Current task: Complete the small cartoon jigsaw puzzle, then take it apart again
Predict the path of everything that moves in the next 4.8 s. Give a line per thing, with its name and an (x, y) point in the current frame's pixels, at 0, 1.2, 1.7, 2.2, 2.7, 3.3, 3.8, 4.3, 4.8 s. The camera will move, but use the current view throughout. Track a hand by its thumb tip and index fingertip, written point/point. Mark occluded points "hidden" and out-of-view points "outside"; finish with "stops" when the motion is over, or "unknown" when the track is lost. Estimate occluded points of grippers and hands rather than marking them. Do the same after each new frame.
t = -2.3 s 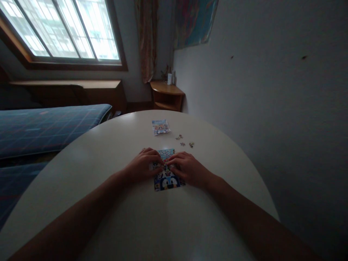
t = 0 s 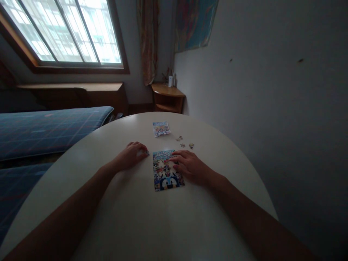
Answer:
small multicolored jigsaw piece: hidden (169, 161) (172, 160) (170, 161) (169, 176) (171, 180) (170, 182) (173, 159) (170, 161)
left hand: (147, 154)/(146, 152) (170, 164)/(167, 158) (169, 161)/(169, 161) (172, 163)/(169, 165) (162, 163)/(165, 155) (163, 171)/(168, 158) stops
right hand: (173, 166)/(168, 161) (169, 173)/(164, 161) (171, 166)/(172, 157) (172, 164)/(166, 159) (174, 186)/(169, 179) (173, 188)/(171, 185) (174, 188)/(170, 185) (174, 159)/(171, 158) (173, 162)/(169, 161)

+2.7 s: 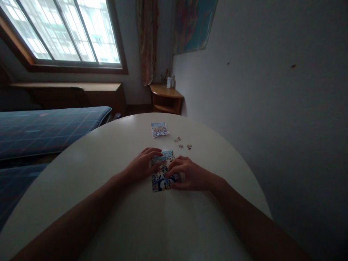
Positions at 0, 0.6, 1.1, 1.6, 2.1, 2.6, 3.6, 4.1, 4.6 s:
small multicolored jigsaw piece: (167, 176) (168, 181) (168, 182) (170, 159) (168, 161) (168, 161) (171, 161) stops
left hand: (160, 163)/(163, 156) (161, 172)/(166, 159) (161, 172)/(166, 159) (161, 172)/(166, 160) (161, 172)/(166, 160) (161, 172)/(166, 160) (161, 172)/(170, 167) (161, 173)/(170, 168) (163, 173)/(170, 168)
right hand: (172, 187)/(166, 179) (170, 189)/(168, 185) (172, 188)/(167, 185) (171, 160)/(169, 159) (171, 163)/(166, 162) (171, 163)/(166, 163) (172, 164)/(171, 162) (172, 164)/(171, 163) (177, 163)/(172, 164)

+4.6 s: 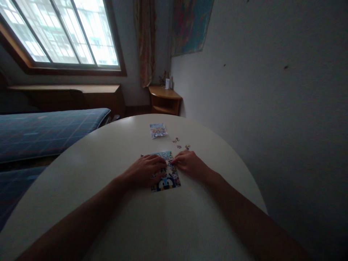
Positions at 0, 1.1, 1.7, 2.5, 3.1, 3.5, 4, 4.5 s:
small pinkish jigsaw piece: (179, 146) (182, 158) (180, 161) (167, 162) (168, 158) (167, 155) (166, 156) (166, 158)
left hand: (162, 174)/(168, 169) (156, 159)/(160, 155) (156, 159)/(159, 155) (165, 165)/(166, 165) (166, 163)/(165, 162) (165, 161)/(166, 155) (165, 158)/(166, 156) (158, 155)/(159, 146)
right hand: (175, 164)/(171, 164) (182, 160)/(180, 156) (182, 164)/(181, 160) (167, 165)/(167, 163) (167, 158)/(169, 155) (168, 156)/(170, 154) (166, 156)/(166, 154) (166, 159)/(165, 157)

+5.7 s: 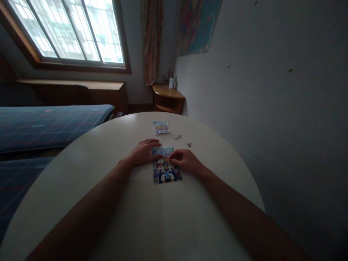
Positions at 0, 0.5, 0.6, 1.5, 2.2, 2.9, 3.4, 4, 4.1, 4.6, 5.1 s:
small greenish jigsaw piece: (189, 145) (189, 145) (189, 145) (189, 145) (180, 149) (167, 151) (161, 151) (159, 154) (159, 153) (160, 156) hidden
small brownish jigsaw piece: (190, 144) (190, 144) (190, 144) (190, 144) (190, 144) (190, 144) (190, 144) (190, 144) (190, 144) (187, 148) (184, 152)
left hand: (162, 157)/(162, 146) (162, 157)/(161, 146) (162, 157)/(162, 146) (162, 155)/(162, 146) (161, 154)/(162, 146) (164, 154)/(165, 154) (157, 151)/(159, 146) (157, 153)/(159, 150) stops
right hand: (171, 161)/(169, 160) (170, 160)/(168, 159) (171, 161)/(167, 160) (187, 146)/(188, 140) (180, 150)/(179, 151) (167, 154)/(168, 153) (163, 154)/(159, 152) (161, 157)/(159, 157) (161, 156)/(159, 156) (160, 160)/(160, 159) (183, 152)/(181, 150)

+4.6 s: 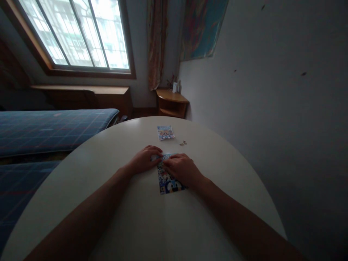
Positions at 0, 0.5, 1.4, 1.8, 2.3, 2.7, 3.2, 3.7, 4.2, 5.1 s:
small brownish jigsaw piece: (191, 160) (190, 159) (186, 160) (185, 160) (184, 164) (180, 159) (184, 164) (179, 170) (177, 172) (179, 175)
right hand: (165, 167)/(165, 166) (188, 159)/(186, 157) (190, 161)/(185, 159) (189, 161)/(187, 160) (188, 165)/(186, 163) (180, 160)/(177, 159) (186, 165)/(185, 165) (179, 170)/(176, 171) (177, 174)/(174, 173) (181, 177)/(176, 177)

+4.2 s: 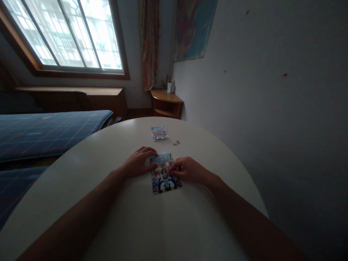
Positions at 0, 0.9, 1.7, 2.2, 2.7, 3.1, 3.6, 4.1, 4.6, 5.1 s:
left hand: (156, 165)/(159, 157) (156, 166)/(159, 157) (156, 166)/(159, 157) (156, 166)/(159, 157) (156, 166)/(159, 157) (156, 165)/(159, 157) (156, 165)/(159, 156) (158, 167)/(161, 158) (165, 176)/(168, 163) (165, 176)/(168, 163)
right hand: (171, 173)/(168, 173) (174, 177)/(170, 177) (174, 177)/(171, 174) (179, 177)/(174, 171) (174, 177)/(170, 173) (173, 176)/(170, 175) (174, 175)/(172, 175) stops

